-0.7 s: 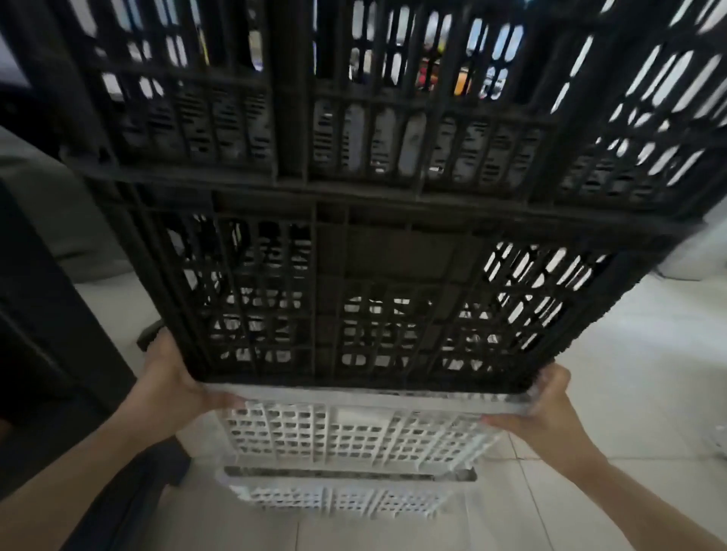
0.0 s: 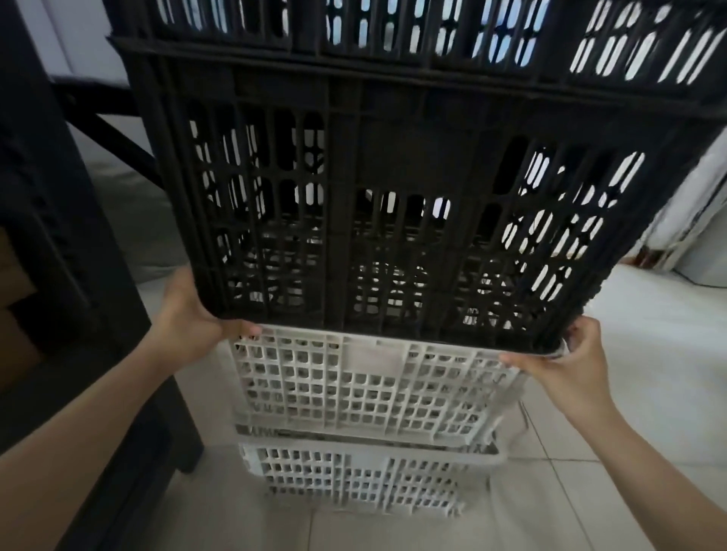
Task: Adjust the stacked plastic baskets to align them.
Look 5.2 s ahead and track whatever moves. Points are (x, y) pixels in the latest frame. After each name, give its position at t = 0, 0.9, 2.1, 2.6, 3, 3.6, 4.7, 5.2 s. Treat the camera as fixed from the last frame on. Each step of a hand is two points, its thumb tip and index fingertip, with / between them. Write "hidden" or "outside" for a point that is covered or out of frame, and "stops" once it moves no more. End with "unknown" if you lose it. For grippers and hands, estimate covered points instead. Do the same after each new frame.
white plastic basket: (369, 389) (363, 385) (385, 384) (382, 389) (378, 385) (388, 411) (384, 381) (382, 380)
black plastic crate: (398, 210) (390, 209) (402, 204) (400, 214) (397, 224) (411, 230) (400, 224) (393, 242)
left hand: (266, 331)/(253, 263) (242, 321)/(233, 308) (261, 331)/(261, 306) (249, 295)/(234, 269) (249, 295)/(242, 272) (253, 314)/(246, 296) (269, 374)/(246, 368) (279, 429)/(257, 420)
right hand: (496, 355)/(548, 316) (497, 347)/(525, 310) (532, 354)/(534, 307) (526, 344)/(543, 303) (523, 340)/(537, 305) (546, 359)/(555, 313) (514, 364)/(526, 336) (478, 437)/(482, 419)

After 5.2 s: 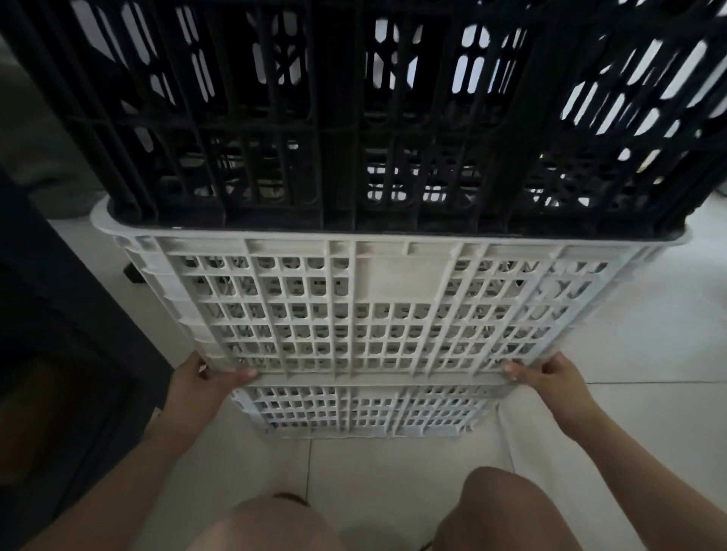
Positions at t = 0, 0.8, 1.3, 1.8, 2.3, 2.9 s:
white plastic basket: (384, 309) (384, 307) (384, 314) (387, 311) (400, 312) (402, 303)
black plastic crate: (398, 114) (394, 103) (397, 84) (407, 29) (427, 11) (411, 42)
left hand: (258, 371)/(231, 362) (268, 389)/(227, 346) (269, 389)/(223, 343) (175, 263)/(40, 141) (226, 245)/(116, 96) (220, 244)/(135, 108)
right hand: (509, 374)/(506, 351) (481, 396)/(508, 339) (490, 385)/(518, 344) (602, 289)/(632, 202) (633, 253)/(669, 163) (593, 232)/(648, 160)

